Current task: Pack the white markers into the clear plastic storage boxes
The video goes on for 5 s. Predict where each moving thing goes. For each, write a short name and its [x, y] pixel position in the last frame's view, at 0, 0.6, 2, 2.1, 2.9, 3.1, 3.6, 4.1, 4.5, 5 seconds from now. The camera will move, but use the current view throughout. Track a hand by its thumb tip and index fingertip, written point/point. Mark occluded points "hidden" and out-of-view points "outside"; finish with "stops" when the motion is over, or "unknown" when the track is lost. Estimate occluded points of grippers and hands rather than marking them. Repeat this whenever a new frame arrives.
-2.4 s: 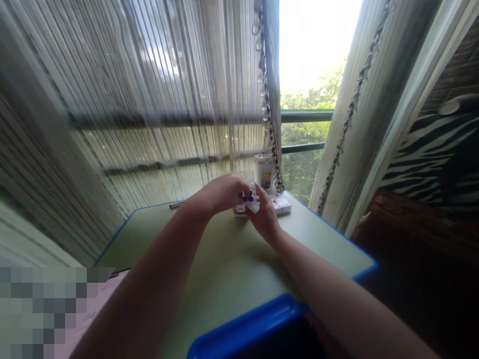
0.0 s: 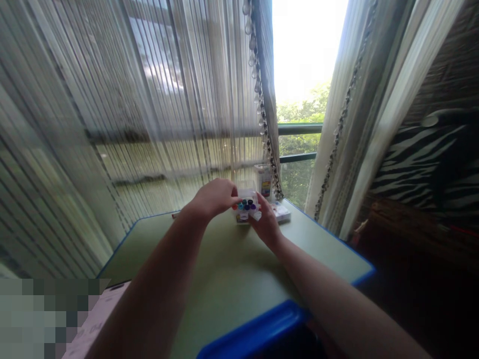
white marker with yellow ends: hidden hidden hidden hidden hidden hidden [190, 219] [190, 219] [203, 219] [205, 207]
left hand: [241, 201]/[235, 203] [245, 201]/[240, 205] [241, 201]/[251, 198] [240, 201]/[250, 199] [244, 196]/[250, 195] [239, 186]/[241, 186] [218, 205]/[223, 201] [215, 214]/[214, 210] [207, 216]/[207, 216] [207, 202]/[205, 202]

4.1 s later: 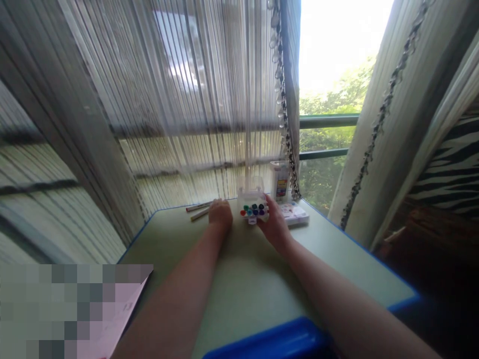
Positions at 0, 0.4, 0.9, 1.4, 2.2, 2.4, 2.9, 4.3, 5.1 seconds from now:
clear plastic marker storage box: [254, 206] [254, 206] [253, 208] [260, 205] [262, 206] [263, 206] [261, 206] [265, 205] [256, 208]
white marker with yellow ends: [204, 212] [215, 214] [217, 203] [229, 173] [261, 194] [262, 197] [258, 204] hidden [253, 209]
left hand: [227, 210]/[226, 206] [219, 211]/[219, 211] [220, 197]/[217, 197] [233, 172]/[226, 169] [259, 199]/[261, 196] [257, 203]/[258, 199] [252, 208]/[254, 202] [262, 207]/[262, 208] [225, 207]/[228, 205]

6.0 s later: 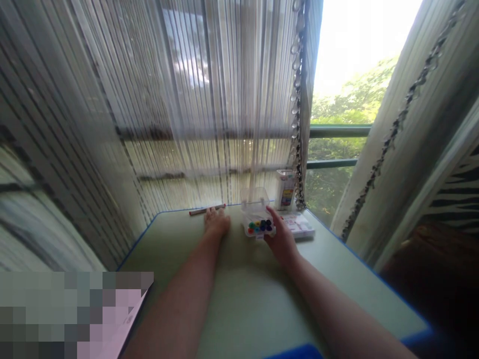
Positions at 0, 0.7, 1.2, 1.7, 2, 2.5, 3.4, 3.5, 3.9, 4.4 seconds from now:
clear plastic marker storage box: [257, 221] [257, 222] [256, 222] [251, 234] [248, 237] [240, 243] [252, 235] stops
white marker with yellow ends: [257, 224] [256, 226] [254, 226] [249, 242] [246, 244] [239, 251] hidden hidden hidden hidden
white marker with red ends: [207, 209] [217, 211] [207, 210] [211, 266] hidden hidden outside hidden [294, 350] [285, 320]
left hand: [229, 216]/[220, 209] [220, 212]/[219, 211] [204, 214]/[211, 212] [218, 239]/[217, 226] [221, 241]/[219, 224] [227, 230]/[216, 234] [256, 246]/[246, 233] [257, 248]/[249, 236] [250, 245]/[248, 233] [252, 246]/[252, 232]
right hand: [269, 234]/[267, 207] [267, 235]/[264, 209] [265, 235]/[262, 209] [256, 248]/[265, 212] [248, 257]/[261, 213] [246, 262]/[256, 215] [252, 253]/[266, 210] [252, 251]/[267, 210] stops

